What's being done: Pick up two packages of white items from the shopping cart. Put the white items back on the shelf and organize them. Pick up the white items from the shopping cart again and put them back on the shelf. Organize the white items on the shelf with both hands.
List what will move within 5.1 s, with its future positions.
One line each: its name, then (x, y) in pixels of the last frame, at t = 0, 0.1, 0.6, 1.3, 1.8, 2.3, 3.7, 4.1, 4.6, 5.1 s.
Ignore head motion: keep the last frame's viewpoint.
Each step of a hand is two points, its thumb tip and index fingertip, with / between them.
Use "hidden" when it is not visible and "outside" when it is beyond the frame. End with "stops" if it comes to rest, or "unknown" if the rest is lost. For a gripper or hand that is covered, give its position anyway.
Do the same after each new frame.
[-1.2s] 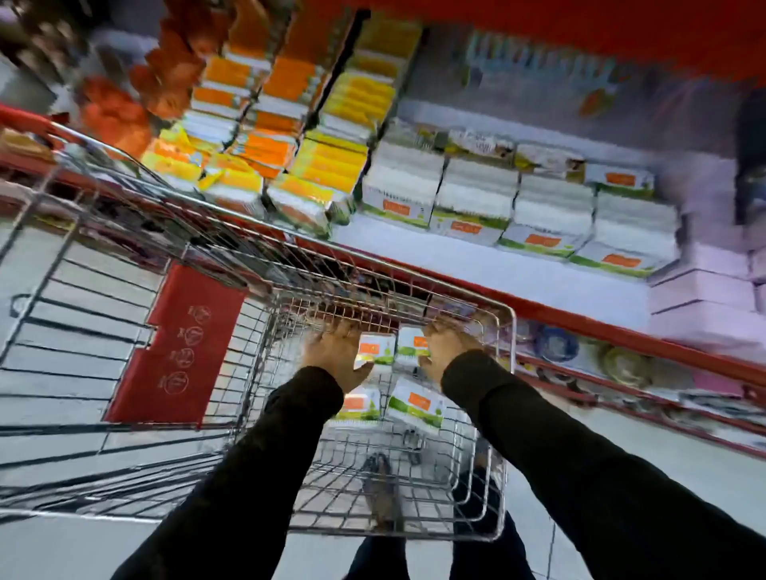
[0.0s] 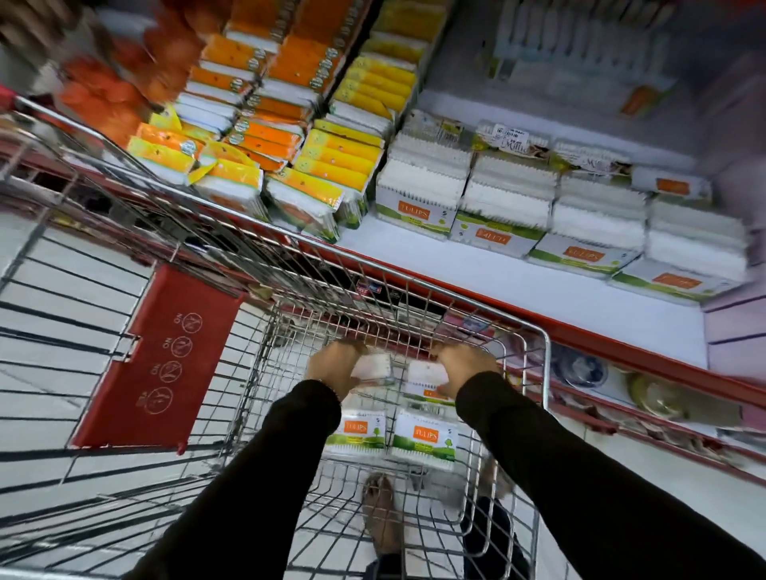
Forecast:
white cotton swab pack: (371, 368) (368, 367) (408, 275) (423, 247) (405, 238) stops
white cotton swab pack: (429, 378) (431, 377) (515, 291) (484, 260) (492, 261) stops
white cotton swab pack: (357, 431) (357, 431) (357, 431) (357, 431) (357, 431) (361, 445) (618, 295) (627, 288) (610, 281) (607, 266)
white cotton swab pack: (425, 437) (425, 437) (425, 437) (425, 437) (425, 437) (411, 454) (682, 318) (719, 317) (684, 305) (701, 293)
left hand: (356, 380)/(359, 353) (353, 379)/(352, 356) (368, 285)/(398, 239) (405, 245)/(434, 210) (367, 435)/(369, 382) (358, 445)/(358, 410) (591, 283)/(610, 268) (632, 282)/(569, 262) (591, 253)/(568, 280) (558, 243)/(529, 278)
right hand: (443, 387)/(435, 357) (448, 383)/(439, 371) (530, 316)/(531, 265) (512, 273)/(493, 227) (440, 444)/(437, 403) (430, 460)/(430, 428) (746, 325)/(720, 301) (755, 296)/(757, 297) (750, 302)/(683, 305) outside/(700, 285)

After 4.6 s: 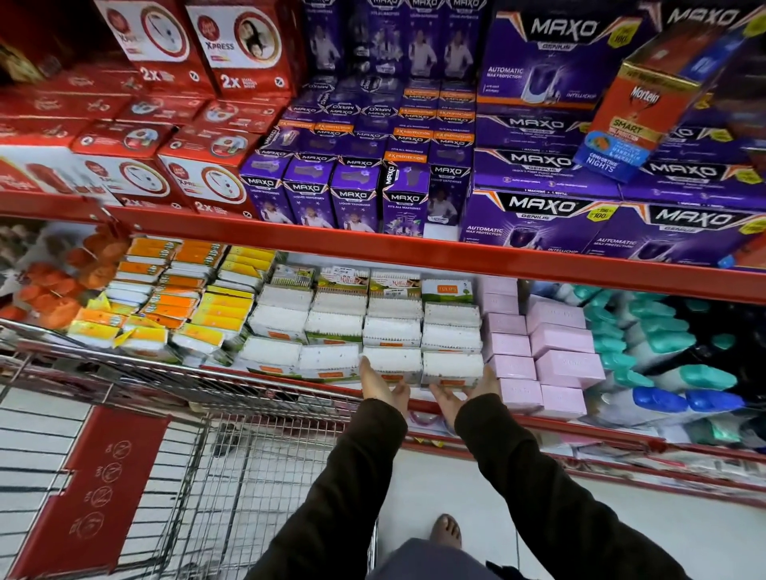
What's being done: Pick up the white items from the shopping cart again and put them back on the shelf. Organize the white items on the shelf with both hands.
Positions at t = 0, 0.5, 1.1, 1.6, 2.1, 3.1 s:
white cotton swab pack: (268, 356) (268, 356) (268, 356) (270, 355) (272, 345) (264, 339)
left hand: (367, 353)/(377, 367) (348, 350)/(354, 369) (303, 330)/(309, 347) (248, 352)/(272, 362) (233, 323)/(260, 336) (332, 329)/(325, 297)
right hand: (472, 362)/(449, 369) (470, 347)/(444, 357) (437, 336)/(405, 370) (403, 332)/(377, 371) (367, 324)/(346, 367) (373, 338)/(392, 305)

